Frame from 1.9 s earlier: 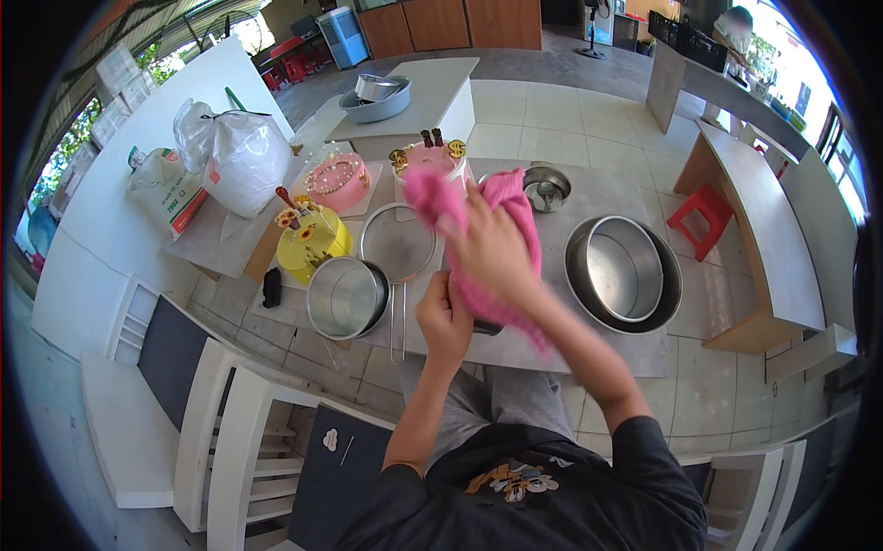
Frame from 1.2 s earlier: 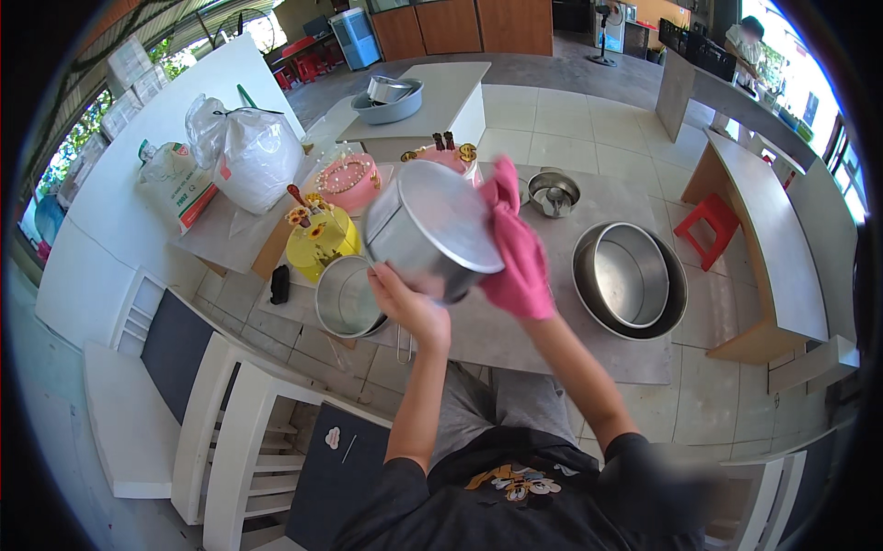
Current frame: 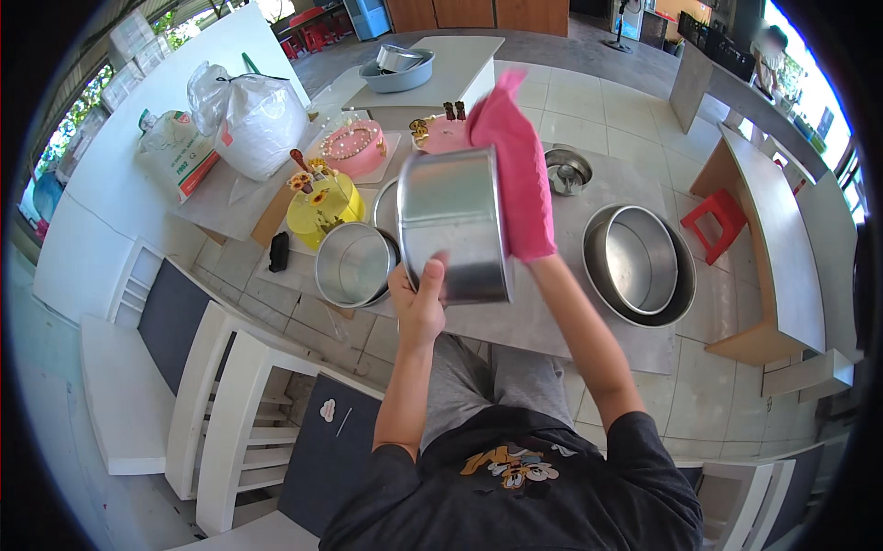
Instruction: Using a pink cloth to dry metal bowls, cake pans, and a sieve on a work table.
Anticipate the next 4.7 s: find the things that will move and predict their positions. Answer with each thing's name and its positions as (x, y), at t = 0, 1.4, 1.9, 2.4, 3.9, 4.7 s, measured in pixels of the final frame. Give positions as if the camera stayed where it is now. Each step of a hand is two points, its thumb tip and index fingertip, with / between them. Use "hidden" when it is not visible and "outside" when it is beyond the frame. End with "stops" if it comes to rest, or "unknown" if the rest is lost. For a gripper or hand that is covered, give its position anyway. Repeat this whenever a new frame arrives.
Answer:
pink cloth: (517, 165) (562, 331) hidden hidden hidden (553, 340)
medium metal cake pan: (453, 227) (385, 284) stops
nested small metal cake pans: (355, 264) (355, 264) (395, 234) (481, 252) (355, 256) (355, 256)
large loose-bottom cake pan ring: (640, 259) (640, 259) (640, 259) (640, 259) (640, 259) (570, 230)
round metal cake pan base disc: (629, 263) (629, 263) (629, 263) (629, 263) (629, 263) (566, 221)
left hand: (429, 258)/(443, 254) (394, 299)/(373, 260) (403, 290)/(407, 280) (464, 304)/(464, 297) (589, 239)/(561, 206) (492, 222)/(491, 186)
right hand: (500, 200)/(488, 188) (553, 330)/(557, 312) unknown

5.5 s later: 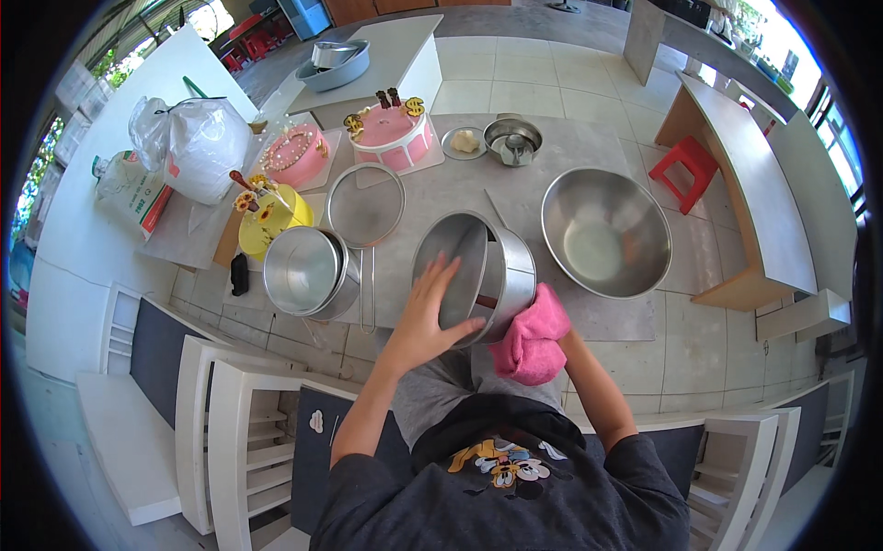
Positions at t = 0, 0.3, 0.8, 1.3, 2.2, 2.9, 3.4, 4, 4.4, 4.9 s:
pink cloth: (533, 339) (523, 341) (517, 343) (517, 334) (464, 266) (448, 206) (409, 174) (452, 203) (431, 293) (433, 196)
large loose-bottom cake pan ring: (476, 275) (481, 268) (484, 252) (484, 252) (407, 266) (414, 246) (448, 213) (425, 227) (438, 224) (427, 239)
round metal cake pan base disc: (455, 273) (477, 262) (621, 264) (594, 248) stops
left hand: (474, 315)/(449, 257) (433, 313)/(439, 281) (587, 263)/(599, 255) (489, 280)/(485, 247) (360, 282)/(348, 254) (364, 272)/(341, 235) (380, 260)/(366, 225) (364, 264)/(343, 225) (353, 250)/(351, 211) (360, 254)/(364, 231)
right hand: (509, 319)/(519, 295) (501, 317)/(501, 298) (502, 307)/(500, 285) (510, 307)/(504, 304) (444, 218)/(444, 180) (453, 262)/(452, 238) (399, 194)/(391, 180) (471, 218)/(467, 200) (429, 283)/(403, 279) (470, 207)/(456, 188)

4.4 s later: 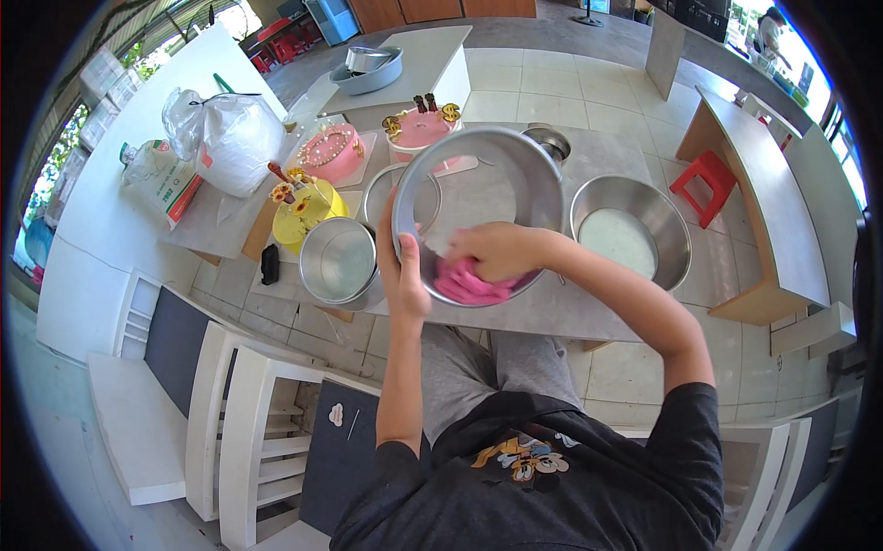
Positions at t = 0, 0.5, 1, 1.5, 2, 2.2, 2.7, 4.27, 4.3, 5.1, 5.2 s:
pink cloth: (469, 281) (473, 193) (446, 168) (481, 160) (447, 173) (467, 226) (453, 226) (491, 216) (479, 228) (499, 204) (508, 205)
large loose-bottom cake pan ring: (479, 216) (466, 232) (483, 208) (485, 211) (482, 206) (468, 213) (467, 210) (483, 261) (489, 265) (471, 221) (472, 189)
left hand: (401, 234)/(397, 201) (404, 242)/(405, 222) (420, 227)/(404, 196) (446, 249)/(407, 208) (417, 238)/(407, 208) (413, 232)/(389, 196) (406, 230)/(391, 198) (442, 247)/(422, 198) (449, 249)/(434, 199) (435, 214)/(446, 174) (427, 228)/(416, 188)
right hand: (468, 272)/(443, 267) (507, 204)/(494, 187) (457, 163)/(457, 142) (489, 161)/(485, 152) (457, 183)/(449, 148) (480, 265)/(480, 249) (448, 267)/(433, 255) (493, 212)/(475, 185) (481, 226)/(457, 197) (503, 192)/(489, 167) (539, 179)/(533, 158)

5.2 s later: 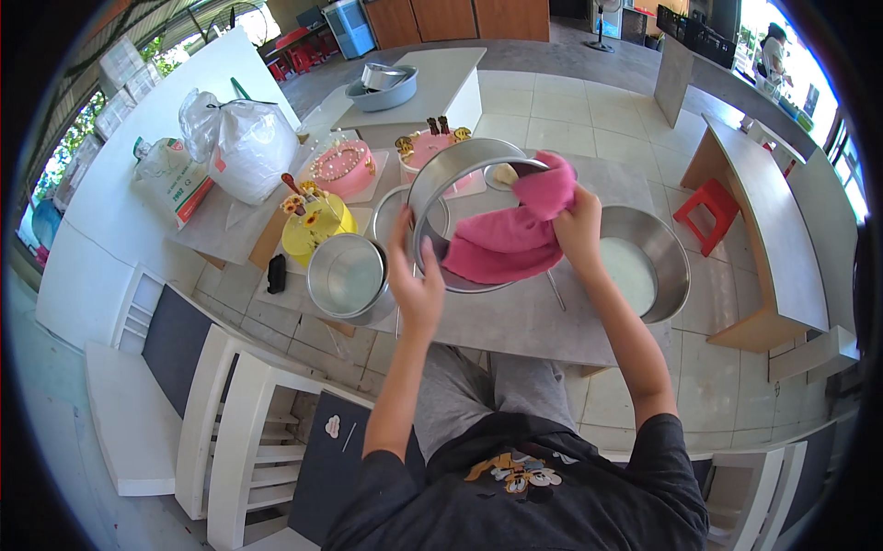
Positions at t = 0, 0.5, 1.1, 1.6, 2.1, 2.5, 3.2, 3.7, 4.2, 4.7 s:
pink cloth: (513, 231) (514, 228) (523, 234) (537, 199) (525, 232) (523, 242) (481, 252) (505, 242) (567, 207) (529, 206)
large loose-bottom cake pan ring: (480, 215) (487, 220) (490, 222) (502, 212) (497, 204) (498, 234) (495, 214) (508, 220) (485, 220) (449, 215)
left hand: (435, 250)/(426, 211) (449, 238)/(450, 205) (458, 241)/(431, 198) (460, 242)/(449, 171) (438, 237)/(412, 190) (478, 234)/(470, 196) (481, 236)/(485, 229) (502, 251)/(496, 235) (391, 231)/(410, 218) (388, 239)/(397, 225)
right hand: (545, 207)/(540, 187) (540, 202)/(535, 173) (547, 208)/(541, 176) (541, 204)/(539, 168) (566, 212)/(569, 183) (532, 227)/(520, 197) (470, 288)/(477, 226) (464, 262)/(465, 229) (550, 176)/(542, 159) (538, 176)/(550, 148)

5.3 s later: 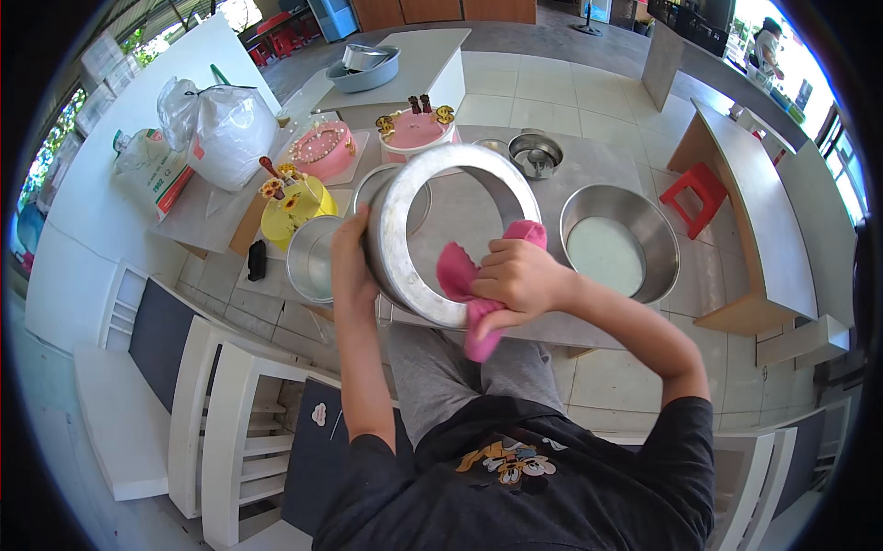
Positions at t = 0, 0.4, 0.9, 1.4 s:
pink cloth: (486, 282) (440, 272) (454, 253) (487, 284)
large loose-bottom cake pan ring: (453, 234) (458, 188) (463, 177) (460, 238)
left hand: (356, 203)/(381, 199) (391, 248)/(413, 226) (391, 233)/(413, 226) (361, 208)/(394, 209)
right hand: (475, 324)/(492, 288) (464, 231)/(468, 252) (476, 216)/(473, 232) (474, 321)/(485, 285)

